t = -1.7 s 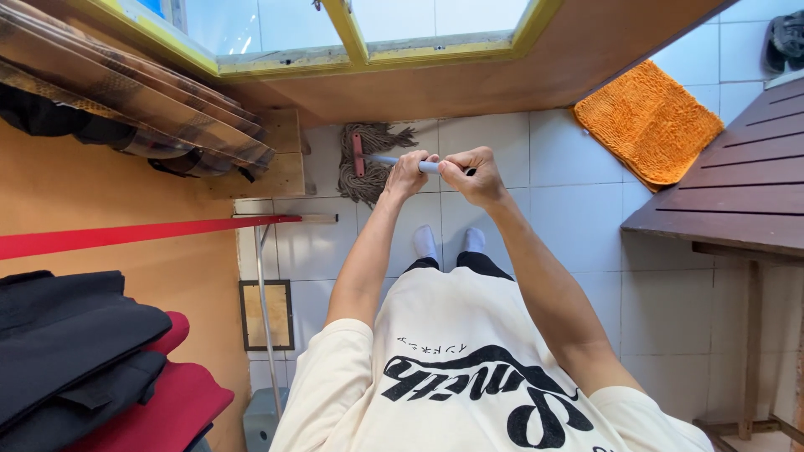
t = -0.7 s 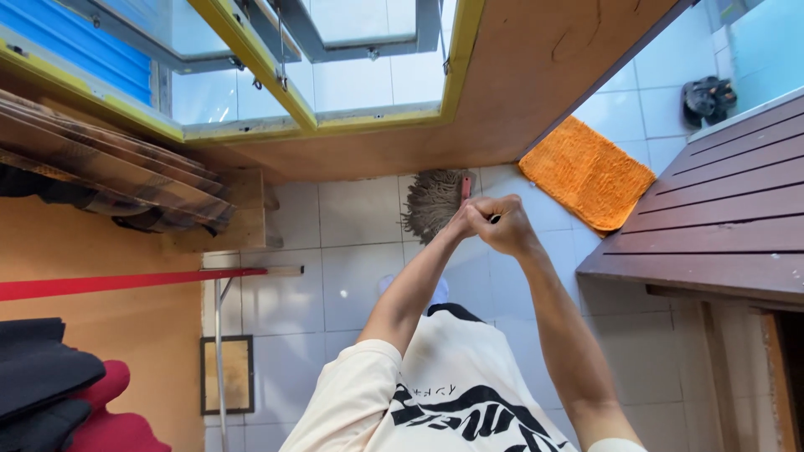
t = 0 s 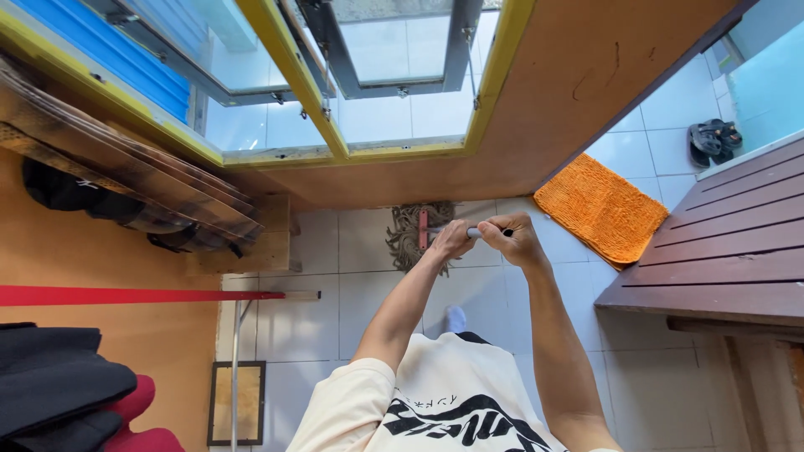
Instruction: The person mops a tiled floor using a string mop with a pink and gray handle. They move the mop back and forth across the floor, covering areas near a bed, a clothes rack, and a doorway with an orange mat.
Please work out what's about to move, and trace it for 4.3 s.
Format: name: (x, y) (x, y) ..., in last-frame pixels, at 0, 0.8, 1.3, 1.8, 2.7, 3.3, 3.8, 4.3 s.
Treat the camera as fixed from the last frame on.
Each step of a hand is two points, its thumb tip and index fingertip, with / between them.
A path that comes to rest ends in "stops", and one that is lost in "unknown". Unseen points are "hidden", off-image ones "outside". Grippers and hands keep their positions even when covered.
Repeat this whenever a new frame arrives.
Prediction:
string mop with pink clamp and gray handle: (423, 229) (338, 234) (366, 233) (453, 248) (430, 249) (332, 262) (353, 260) (445, 275)
left hand: (471, 231)/(468, 240) (397, 237)/(399, 236) (433, 235)/(432, 244) (493, 256)/(495, 255) (479, 256)/(473, 261) (405, 262)/(401, 269) (419, 266)/(421, 265) (492, 273)/(494, 275)
right hand: (482, 225)/(499, 250) (394, 217)/(410, 242) (435, 229)/(451, 257) (505, 243)/(521, 274) (487, 255)/(505, 281) (406, 267)/(423, 291) (424, 266)/(438, 293) (499, 272)/(520, 303)

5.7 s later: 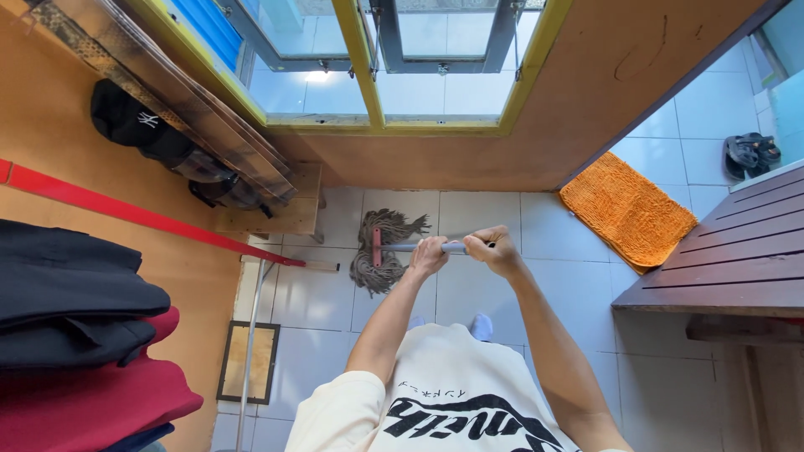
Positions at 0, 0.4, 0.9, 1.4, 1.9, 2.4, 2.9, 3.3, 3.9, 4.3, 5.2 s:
string mop with pink clamp and gray handle: (377, 246) (371, 248) (425, 258) (509, 269) (522, 274) (435, 271) (374, 277) (386, 281) (476, 295) (528, 303) (391, 308)
left hand: (443, 249)/(442, 253) (440, 248)/(439, 255) (487, 263)/(488, 264) (558, 271)/(559, 275) (568, 277)/(563, 284) (493, 270)/(489, 276) (445, 272)/(440, 279) (453, 277)/(452, 283) (524, 296)/(528, 298) (561, 303)/(560, 306) (456, 305)/(453, 305)
right hand: (466, 240)/(482, 263) (454, 243)/(471, 267) (508, 253)/(526, 281) (593, 261)/(614, 293) (602, 271)/(624, 302) (523, 267)/(541, 297) (460, 271)/(478, 298) (468, 279)/(487, 308) (552, 295)/(572, 331) (595, 303)/(616, 342) (479, 309)/(496, 338)

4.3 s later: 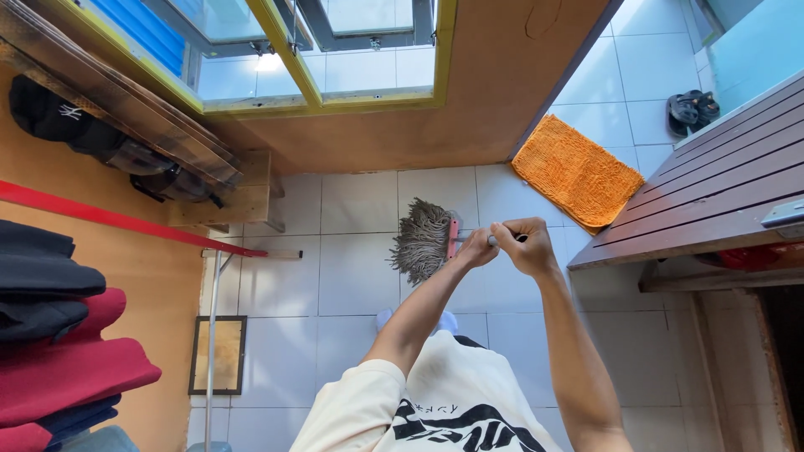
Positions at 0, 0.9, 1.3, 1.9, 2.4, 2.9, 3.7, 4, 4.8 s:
string mop with pink clamp and gray handle: (451, 239) (322, 258) (295, 267) (336, 271) (419, 279) (426, 281) (283, 297) (266, 300) (355, 314)
left hand: (493, 243)/(492, 246) (395, 255)/(391, 256) (367, 261)/(365, 268) (411, 265)/(407, 276) (472, 278)/(474, 282) (473, 280)/(472, 285) (361, 285)/(359, 294) (350, 287)/(348, 298) (430, 306)/(430, 312)
right hand: (494, 221)/(514, 254) (393, 242)/(410, 267) (352, 259)/(371, 282) (401, 273)/(415, 300) (467, 277)/(485, 311) (474, 283)/(495, 313) (349, 292)/(367, 317) (332, 302)/(348, 329) (427, 323)/(441, 357)

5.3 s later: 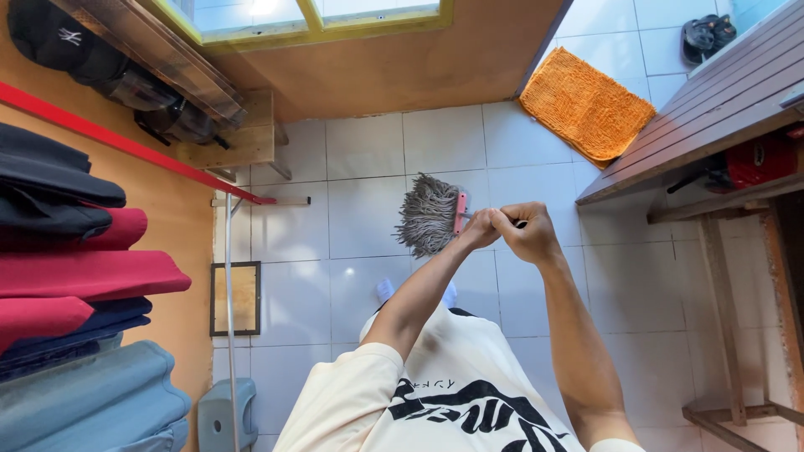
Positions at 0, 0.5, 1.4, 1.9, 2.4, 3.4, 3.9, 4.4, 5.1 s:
string mop with pink clamp and gray handle: (459, 213) (436, 217) (287, 248) (305, 254) (362, 253) (449, 247) (375, 256) (293, 273) (287, 278)
left hand: (503, 225)/(503, 228) (481, 225)/(479, 232) (370, 240)/(361, 256) (388, 242)/(382, 256) (438, 241)/(433, 254) (494, 253)/(491, 257) (438, 249)/(436, 257) (378, 259)/(376, 267) (381, 267)/(378, 275)
right hand: (494, 209)/(511, 241) (476, 219)/(499, 246) (358, 249)/(374, 271) (371, 251)/(388, 277) (428, 247)/(443, 277) (491, 246)/(510, 277) (433, 248)/(451, 277) (371, 261)/(385, 287) (370, 274)/(384, 301)

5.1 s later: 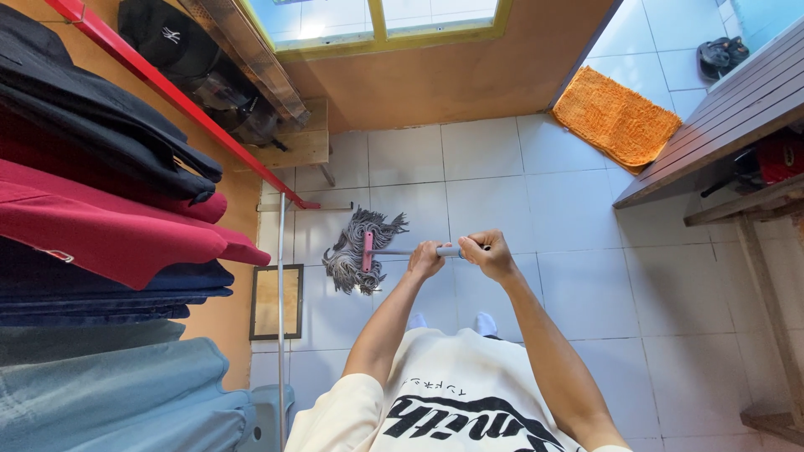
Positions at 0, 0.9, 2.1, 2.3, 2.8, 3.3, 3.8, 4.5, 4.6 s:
string mop with pink clamp and gray handle: (368, 251) (502, 245) (377, 263) (342, 268) (325, 273) (385, 276) (478, 269) (466, 276) (445, 278)
left hand: (447, 248)/(442, 257) (539, 251)/(538, 253) (444, 255)/(441, 260) (421, 255)/(418, 264) (399, 259)/(394, 273) (454, 263)/(449, 276) (520, 272)/(520, 274) (513, 271)/(509, 280) (495, 278)/(497, 281)
right hand: (460, 239)/(475, 263) (560, 234)/(580, 265) (457, 242)/(475, 266) (429, 250)/(445, 272) (392, 266)/(411, 288) (461, 268)/(476, 293) (541, 269)/(559, 295) (525, 281)/(546, 308) (510, 284)/(531, 311)

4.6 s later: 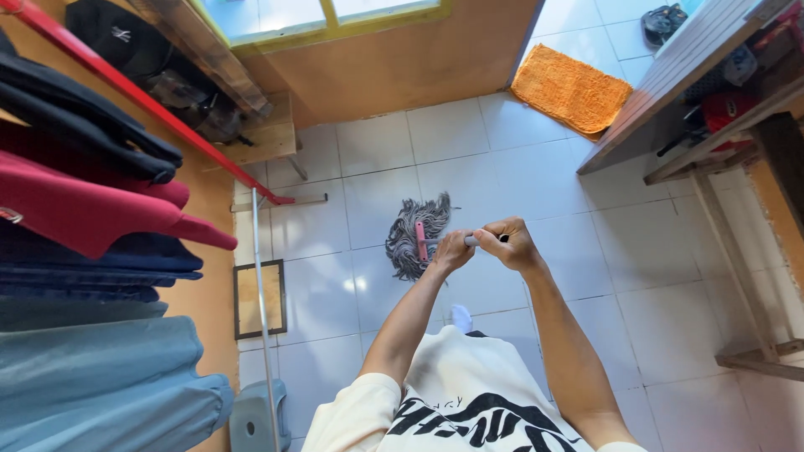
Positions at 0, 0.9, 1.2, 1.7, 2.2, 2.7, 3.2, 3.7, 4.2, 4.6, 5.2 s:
string mop with pink clamp and gray handle: (421, 241) (297, 286) (307, 285) (372, 280) (455, 281) (472, 283) (388, 302) (313, 338) (304, 354) (369, 350) (480, 334)
left hand: (472, 240)/(474, 244) (376, 264)/(374, 279) (385, 265)/(383, 281) (444, 263)/(441, 275) (505, 275)/(506, 276) (512, 277)/(512, 280) (458, 294)/(457, 292) (399, 307)/(395, 319) (385, 322)/(380, 332) (431, 331)/(432, 332) (521, 326)/(523, 323)
right hand: (479, 232)/(501, 255) (372, 272)/(390, 292) (380, 278)/(399, 298) (447, 270)/(465, 293) (520, 274)/(542, 303) (532, 279)/(559, 306) (479, 297)/(499, 323) (404, 332)/(424, 355) (384, 355)/(404, 379) (440, 355)/(462, 381) (550, 353)/(577, 389)

